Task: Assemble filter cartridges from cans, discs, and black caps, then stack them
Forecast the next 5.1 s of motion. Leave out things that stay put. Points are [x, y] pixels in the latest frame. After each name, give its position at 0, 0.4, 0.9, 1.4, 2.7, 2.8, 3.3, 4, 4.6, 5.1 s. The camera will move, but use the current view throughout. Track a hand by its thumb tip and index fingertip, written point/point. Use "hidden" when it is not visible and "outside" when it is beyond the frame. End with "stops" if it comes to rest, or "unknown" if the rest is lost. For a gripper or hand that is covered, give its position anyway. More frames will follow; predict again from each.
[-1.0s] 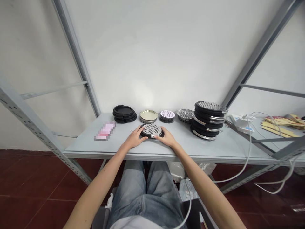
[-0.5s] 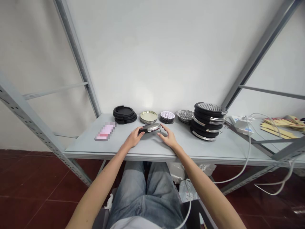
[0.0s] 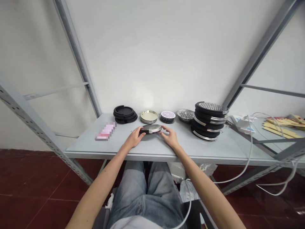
black-rimmed filter cartridge with perforated metal top: [151, 129] [152, 130] [151, 131] [151, 131] [173, 124] [174, 123] [178, 131] [180, 129] stops
left hand: [144, 132]/[144, 127] [145, 133]/[144, 127] [148, 137]/[146, 126] [149, 140]/[145, 125] [141, 130]/[143, 128] [141, 130]/[143, 129] [142, 130]/[144, 133] stops
right hand: [160, 132]/[161, 126] [159, 133]/[160, 125] [160, 134]/[158, 128] [156, 137]/[152, 130] [177, 129]/[176, 123] [180, 129]/[179, 123] [176, 139]/[174, 136] [180, 137]/[180, 133] [183, 137]/[183, 133] [183, 136]/[181, 134]

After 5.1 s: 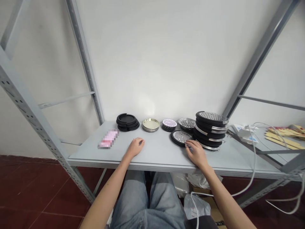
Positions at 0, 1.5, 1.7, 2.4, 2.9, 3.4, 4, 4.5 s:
shallow gold metal can: [151, 124] [150, 126] [152, 134] [153, 140] stops
pale pink perforated disc: [169, 123] [169, 123] [169, 123] [169, 123] [170, 122] [169, 122] [164, 129] [155, 139]
left hand: [144, 141]/[145, 143] [142, 138]/[143, 138] [139, 136]/[140, 133] [148, 146]/[148, 145] [148, 145]/[148, 145] [147, 145]/[148, 145] [147, 143]/[147, 141] [147, 144]/[147, 140]
right hand: [186, 146]/[183, 143] [153, 131]/[152, 131] [156, 142]/[155, 141] [165, 132]/[163, 130] [173, 128]/[172, 127] [174, 126]/[172, 126] [169, 130]/[166, 129] [163, 142]/[160, 141]

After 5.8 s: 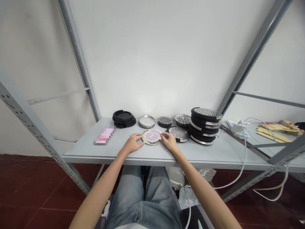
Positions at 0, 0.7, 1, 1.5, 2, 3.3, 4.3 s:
shallow gold metal can: [152, 137] [151, 143] [149, 143] [148, 143] [148, 143] [151, 144] [153, 145]
pale pink perforated disc: [153, 135] [153, 135] [151, 137] [149, 141] [149, 142] [151, 143] [153, 144]
left hand: [144, 142]/[144, 139] [142, 140]/[143, 139] [139, 137]/[141, 136] [139, 137]/[141, 138] [139, 138]/[143, 136] [141, 140]/[145, 139] [143, 140]/[147, 138]

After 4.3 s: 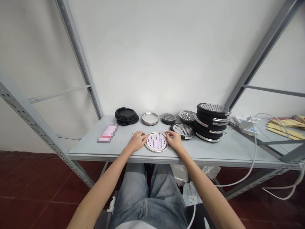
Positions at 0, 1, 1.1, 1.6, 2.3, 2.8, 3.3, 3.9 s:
shallow gold metal can: [156, 142] [155, 142] [156, 142] [155, 141] [154, 142] [155, 142] [155, 141] [153, 137]
pale pink perforated disc: [156, 142] [155, 141] [156, 142] [155, 141] [154, 142] [155, 142] [157, 137] [168, 130]
left hand: [146, 138]/[150, 136] [144, 138]/[149, 134] [144, 138]/[149, 134] [143, 139]/[148, 137] [144, 139]/[147, 139] [145, 139]/[148, 133] [151, 149]/[148, 130] [151, 145]/[148, 133]
right hand: [166, 134]/[164, 133] [166, 134]/[163, 134] [166, 134]/[163, 134] [166, 134]/[163, 134] [162, 138]/[160, 138] [161, 137]/[161, 139] [165, 132]/[165, 134] [177, 128]/[175, 126]

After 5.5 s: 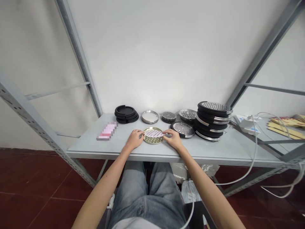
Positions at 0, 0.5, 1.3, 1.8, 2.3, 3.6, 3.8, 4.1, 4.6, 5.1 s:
left hand: [143, 135]/[145, 133] [144, 136]/[147, 133] [144, 135]/[146, 133] [148, 139]/[146, 134] [146, 138]/[146, 133] [145, 140]/[147, 132] [145, 140]/[146, 133] [145, 139]/[146, 131] [156, 144]/[151, 129] [152, 143]/[148, 130]

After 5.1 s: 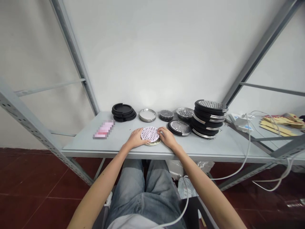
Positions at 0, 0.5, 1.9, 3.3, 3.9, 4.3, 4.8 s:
left hand: [150, 141]/[145, 129] [150, 141]/[145, 130] [148, 137]/[143, 130] [148, 143]/[144, 130] [148, 143]/[145, 132] [148, 139]/[145, 131] [144, 137]/[144, 133]

